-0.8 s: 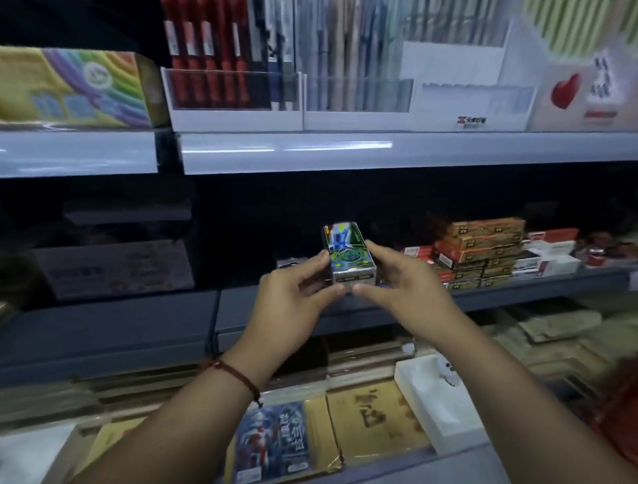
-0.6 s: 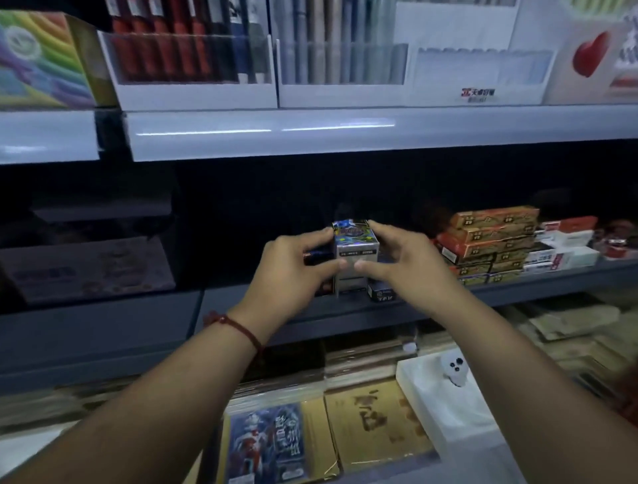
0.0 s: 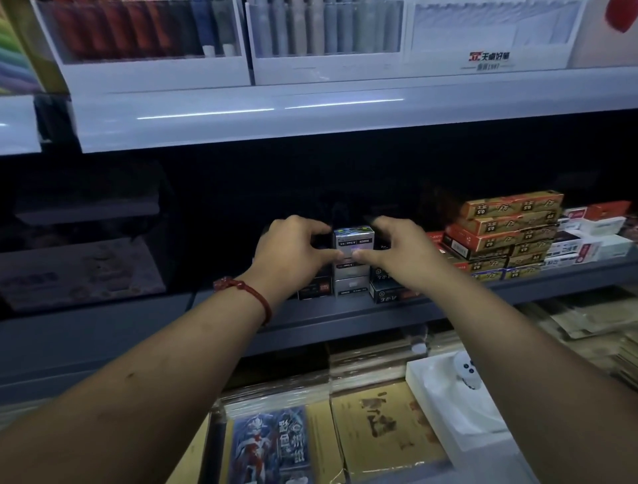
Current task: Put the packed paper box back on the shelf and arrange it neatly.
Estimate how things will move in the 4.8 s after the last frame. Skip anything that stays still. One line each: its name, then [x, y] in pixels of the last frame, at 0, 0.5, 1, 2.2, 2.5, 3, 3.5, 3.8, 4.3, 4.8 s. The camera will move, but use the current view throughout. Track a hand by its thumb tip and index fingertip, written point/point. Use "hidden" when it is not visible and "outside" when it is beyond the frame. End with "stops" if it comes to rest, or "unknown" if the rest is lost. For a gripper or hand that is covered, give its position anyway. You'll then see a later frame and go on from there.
left hand: [343, 252]/[328, 225] [253, 305]/[244, 275] [261, 292]/[244, 273] [268, 287]/[258, 262] [270, 281]/[255, 250] stops
right hand: [348, 253]/[362, 222] [315, 320]/[304, 297] [277, 314]/[280, 288] [286, 310]/[299, 281] [289, 311]/[299, 281] [290, 310]/[297, 283] [333, 302]/[337, 288] [333, 300]/[337, 288] [338, 292]/[342, 286] [340, 288]/[341, 286]

